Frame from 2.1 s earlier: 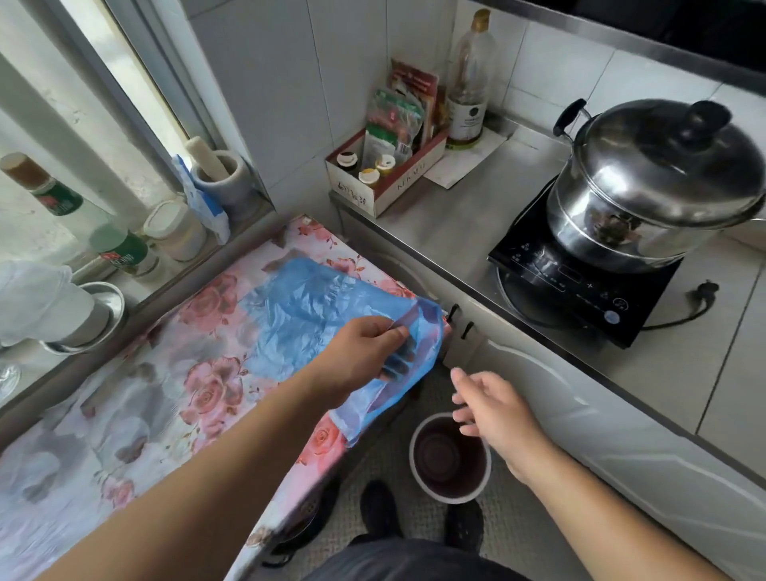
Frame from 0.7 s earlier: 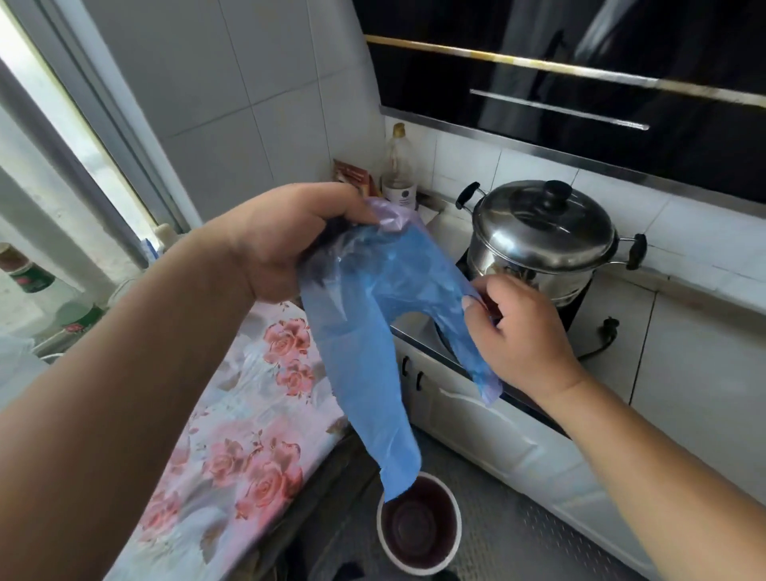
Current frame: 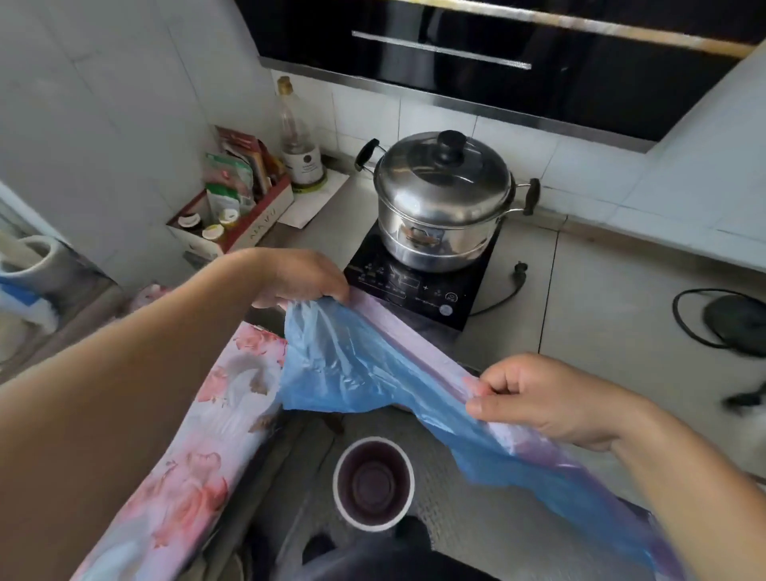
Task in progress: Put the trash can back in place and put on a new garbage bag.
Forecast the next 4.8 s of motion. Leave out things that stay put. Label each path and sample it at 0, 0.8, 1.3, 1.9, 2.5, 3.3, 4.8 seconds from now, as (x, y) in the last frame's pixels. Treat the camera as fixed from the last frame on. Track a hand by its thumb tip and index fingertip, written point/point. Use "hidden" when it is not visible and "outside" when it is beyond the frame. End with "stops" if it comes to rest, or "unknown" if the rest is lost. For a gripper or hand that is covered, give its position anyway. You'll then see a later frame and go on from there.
blue plastic garbage bag: (419, 389) (397, 425) (387, 447) (378, 463) (366, 478) (370, 475) (375, 520)
left hand: (345, 306)/(339, 310) (358, 394)/(350, 398) (391, 435)/(395, 441) (350, 440)/(368, 438) (344, 475)/(341, 491) (304, 471)/(314, 459) (353, 505)/(339, 502)
right hand: (462, 409)/(505, 418) (409, 439)/(433, 442) (368, 456)/(373, 453) (401, 453)/(423, 466) (410, 461)/(406, 456) (446, 479)/(428, 458) (371, 491)/(386, 492)

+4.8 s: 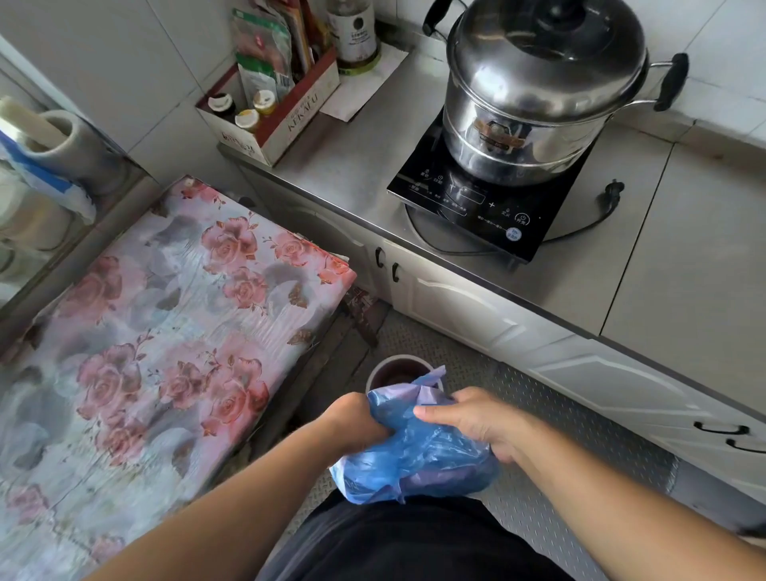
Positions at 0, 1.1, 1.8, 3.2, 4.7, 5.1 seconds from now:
blue plastic garbage bag: (413, 446) (424, 414) (416, 430) (406, 383) (402, 400) (401, 399)
left hand: (392, 428)/(377, 422) (339, 401)/(358, 385) (373, 414)/(376, 413) (377, 388)/(378, 384) (370, 390)/(362, 390) (379, 393)/(356, 391)
right hand: (412, 420)/(426, 421) (526, 411)/(514, 393) (450, 438)/(466, 436) (439, 378)/(435, 364) (436, 390)/(438, 396) (433, 395)/(455, 391)

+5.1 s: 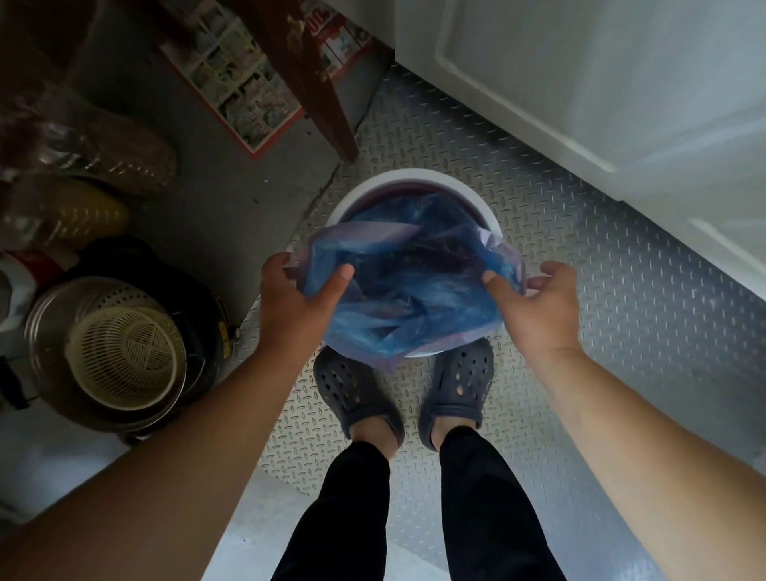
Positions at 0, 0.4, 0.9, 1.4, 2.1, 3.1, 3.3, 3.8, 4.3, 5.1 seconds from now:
blue plastic garbage bag: (407, 281) (409, 292) (412, 287) (411, 285) (419, 287) (417, 269) (411, 275) (411, 272) (411, 260) (408, 273)
left hand: (349, 267)/(297, 256) (355, 355)/(343, 336) (351, 349)/(349, 339) (331, 306)/(343, 300) (388, 290)/(373, 267) (345, 181)/(345, 188) (341, 209)/(342, 209) (326, 273)/(339, 272) (320, 251)/(320, 235) (396, 272)/(393, 220)
right hand: (487, 274)/(537, 265) (459, 350)/(472, 333) (481, 341)/(478, 339) (502, 286)/(488, 282) (467, 266)/(466, 260) (465, 180)/(468, 185) (459, 198)/(459, 206) (495, 257)/(476, 257) (493, 216)/(490, 207) (411, 278)/(402, 230)

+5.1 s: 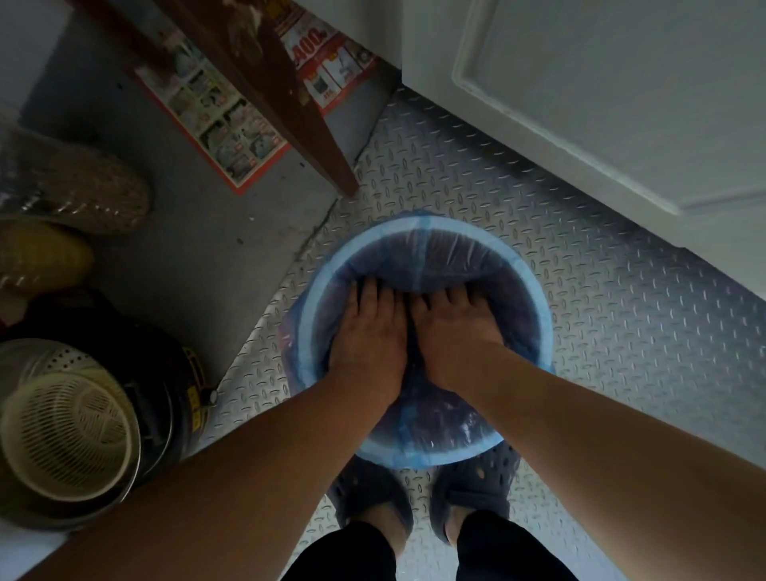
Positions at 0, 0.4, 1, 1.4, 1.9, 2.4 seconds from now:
left hand: (404, 337)/(400, 272) (408, 328)/(404, 268) (366, 357)/(369, 341) (278, 327)/(294, 334) (320, 318)/(347, 316) (325, 381)/(344, 373)
right hand: (422, 344)/(411, 282) (413, 332)/(408, 274) (418, 347)/(411, 322) (569, 310)/(561, 309) (526, 348)/(509, 338) (509, 370)/(498, 360)

